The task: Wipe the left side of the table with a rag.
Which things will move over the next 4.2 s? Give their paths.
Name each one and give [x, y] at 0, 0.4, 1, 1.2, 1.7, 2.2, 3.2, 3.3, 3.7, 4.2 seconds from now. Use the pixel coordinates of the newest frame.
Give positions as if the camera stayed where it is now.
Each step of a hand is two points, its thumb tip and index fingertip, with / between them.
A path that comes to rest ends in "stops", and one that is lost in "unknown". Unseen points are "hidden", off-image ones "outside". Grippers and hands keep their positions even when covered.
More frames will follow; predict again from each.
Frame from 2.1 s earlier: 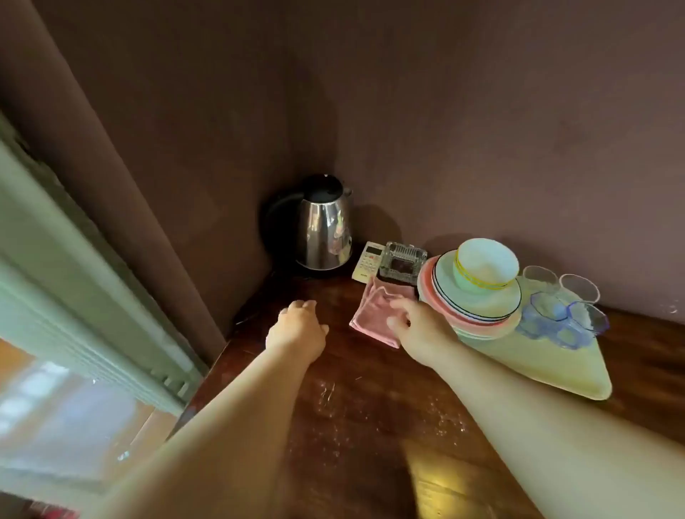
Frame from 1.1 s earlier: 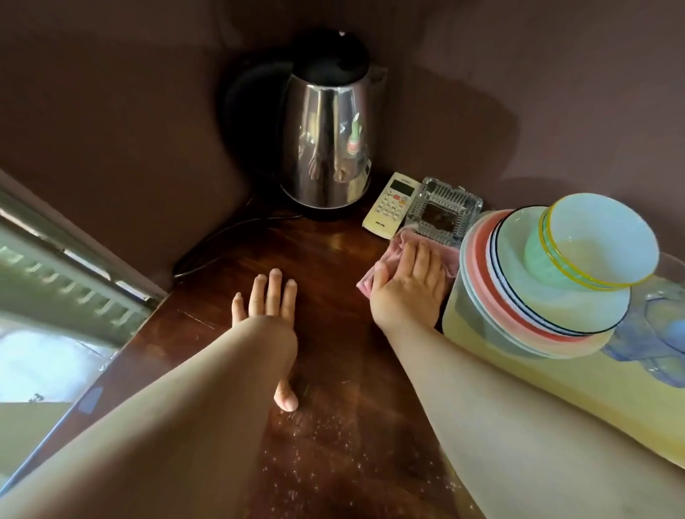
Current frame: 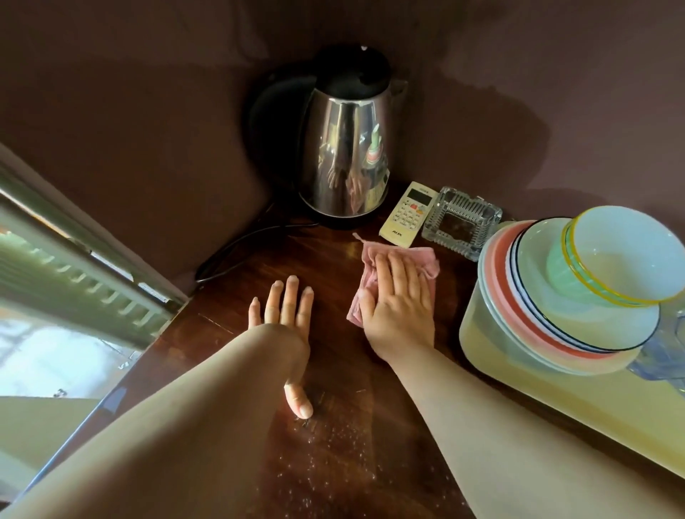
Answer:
pink rag: [394, 282] [366, 287] [333, 273] [319, 289] [290, 264] [273, 268] [247, 293] [257, 318] [285, 327] [326, 296]
left hand: [307, 392]/[301, 287] [303, 398]/[302, 285] [223, 330]/[222, 298] [217, 327]/[220, 298] [214, 328]/[218, 300] [210, 329]/[207, 297] [199, 337]/[198, 299] [199, 333]/[200, 298] [216, 335]/[225, 302] [232, 329]/[236, 299]
right hand: [367, 288]/[382, 255] [338, 296]/[351, 264] [308, 283]/[317, 249] [294, 305]/[303, 270] [263, 280]/[270, 245] [239, 281]/[252, 246] [222, 310]/[222, 271] [229, 340]/[231, 297] [261, 351]/[263, 308] [303, 308]/[306, 270]

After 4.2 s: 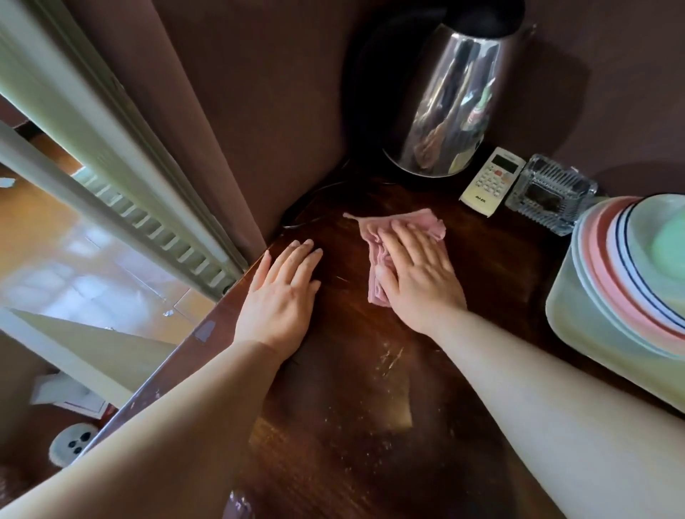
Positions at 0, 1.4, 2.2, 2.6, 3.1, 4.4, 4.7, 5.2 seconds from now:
pink rag: [405, 255] [488, 301] [504, 343] [491, 345] [449, 358] [352, 341] [331, 350] [306, 312]
left hand: [313, 277]/[315, 249] [408, 317]/[331, 251] [370, 299]/[327, 247] [326, 319]/[277, 274] [323, 317]/[261, 274] [288, 315]/[226, 280] [265, 307]/[235, 284] [207, 310]/[222, 303]
right hand: [383, 264]/[385, 227] [462, 302]/[484, 266] [480, 344]/[492, 300] [462, 347]/[474, 303] [420, 366]/[430, 317] [323, 358]/[328, 307] [297, 373]/[306, 314] [275, 327]/[281, 281]

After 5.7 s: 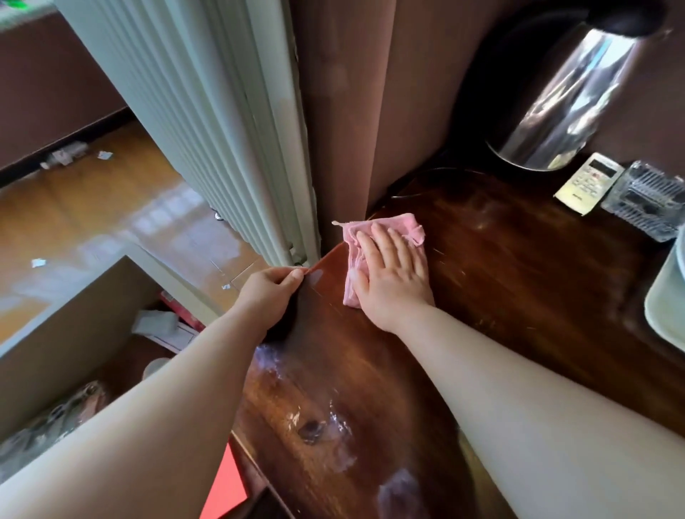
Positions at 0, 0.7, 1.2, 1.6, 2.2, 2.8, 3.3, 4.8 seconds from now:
pink rag: [383, 258] [340, 288] [319, 315] [289, 354] [254, 369] [261, 401] [297, 380] [307, 424]
left hand: [302, 267]/[310, 272] [259, 305]/[277, 299] [235, 320]/[251, 316] [212, 350]/[224, 339] [199, 365]/[211, 353] [176, 369]/[204, 358] [212, 385]/[237, 347] [228, 374]/[245, 358]
right hand: [357, 262]/[362, 223] [317, 302]/[316, 258] [294, 333]/[291, 283] [268, 381]/[259, 326] [227, 400]/[214, 342] [235, 442]/[220, 381] [270, 409]/[261, 350] [292, 466]/[279, 403]

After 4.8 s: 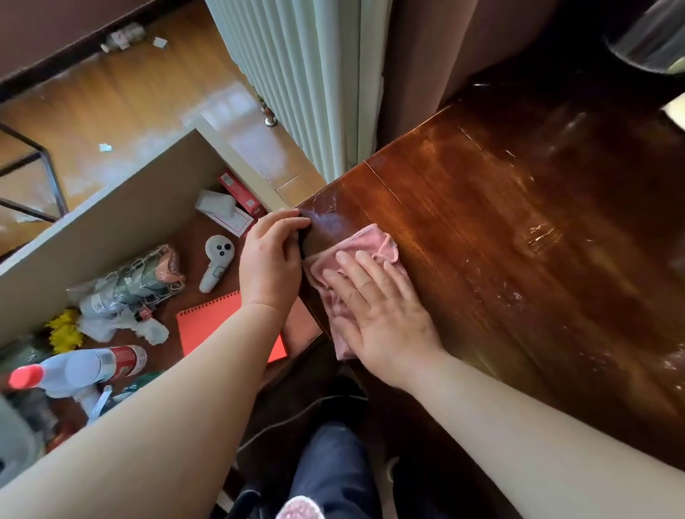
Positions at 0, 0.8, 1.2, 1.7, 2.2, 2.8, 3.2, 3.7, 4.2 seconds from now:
pink rag: [356, 286] [427, 304] [468, 294] [512, 279] [555, 272] [606, 278] [647, 271] outside outside
left hand: [291, 235]/[307, 224] [367, 223]/[377, 200] [405, 232]/[410, 203] [443, 231]/[458, 201] [488, 231]/[516, 196] [521, 250]/[559, 177] [511, 260]/[591, 185] [567, 306]/[652, 216] [594, 335]/[648, 225]
right hand: [340, 315]/[333, 266] [406, 329]/[407, 281] [442, 312]/[448, 267] [482, 289]/[494, 247] [525, 277]/[547, 237] [582, 272]/[598, 238] [616, 263]/[649, 234] [670, 296]/outside outside

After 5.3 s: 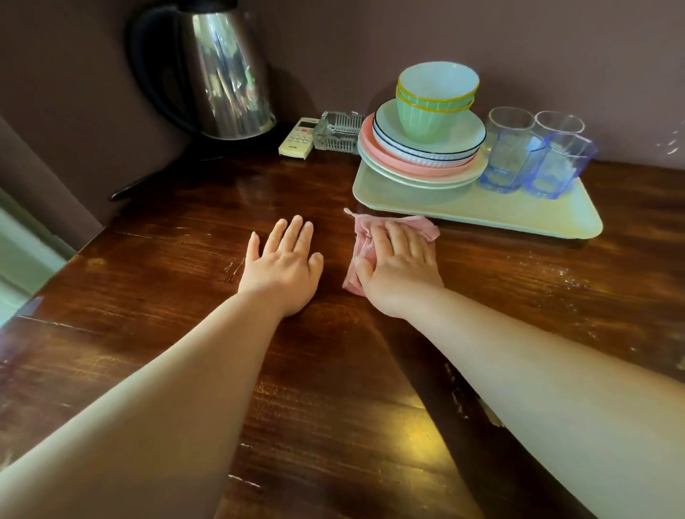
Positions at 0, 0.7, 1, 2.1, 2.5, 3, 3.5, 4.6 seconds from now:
pink rag: [387, 253] [408, 255] [419, 260] [462, 259] [483, 260] [509, 268] [523, 268] [551, 275]
right hand: [363, 248]/[375, 218] [385, 249]/[396, 221] [395, 257]/[407, 228] [440, 255]/[447, 228] [462, 252]/[469, 226] [487, 263]/[490, 234] [504, 261]/[507, 232] [529, 269]/[528, 240]

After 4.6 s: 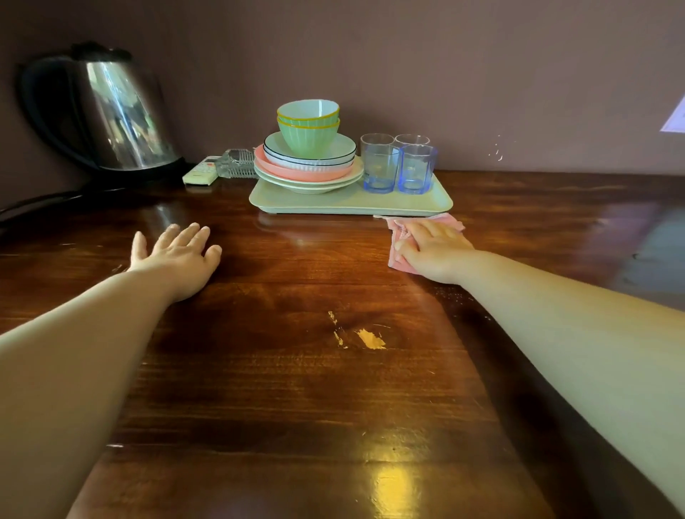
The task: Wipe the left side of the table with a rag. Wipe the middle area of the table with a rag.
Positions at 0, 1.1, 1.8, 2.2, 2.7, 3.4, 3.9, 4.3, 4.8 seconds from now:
pink rag: [422, 242] [434, 272] [407, 274] [391, 280] [373, 301] [338, 323] [298, 315] [270, 329] [285, 329]
left hand: [216, 245]/[203, 224] [277, 274]/[242, 250] [276, 274]/[240, 251] [275, 275]/[239, 251] [274, 274]/[240, 250] [247, 270]/[228, 243] [220, 312]/[218, 271] [194, 322]/[195, 277] [300, 298]/[286, 277]
right hand: [401, 237]/[401, 219] [414, 271]/[401, 246] [385, 272]/[374, 248] [371, 280]/[359, 254] [357, 304]/[341, 275] [316, 330]/[299, 297] [270, 323]/[261, 289] [235, 337]/[225, 303] [352, 282]/[340, 264]

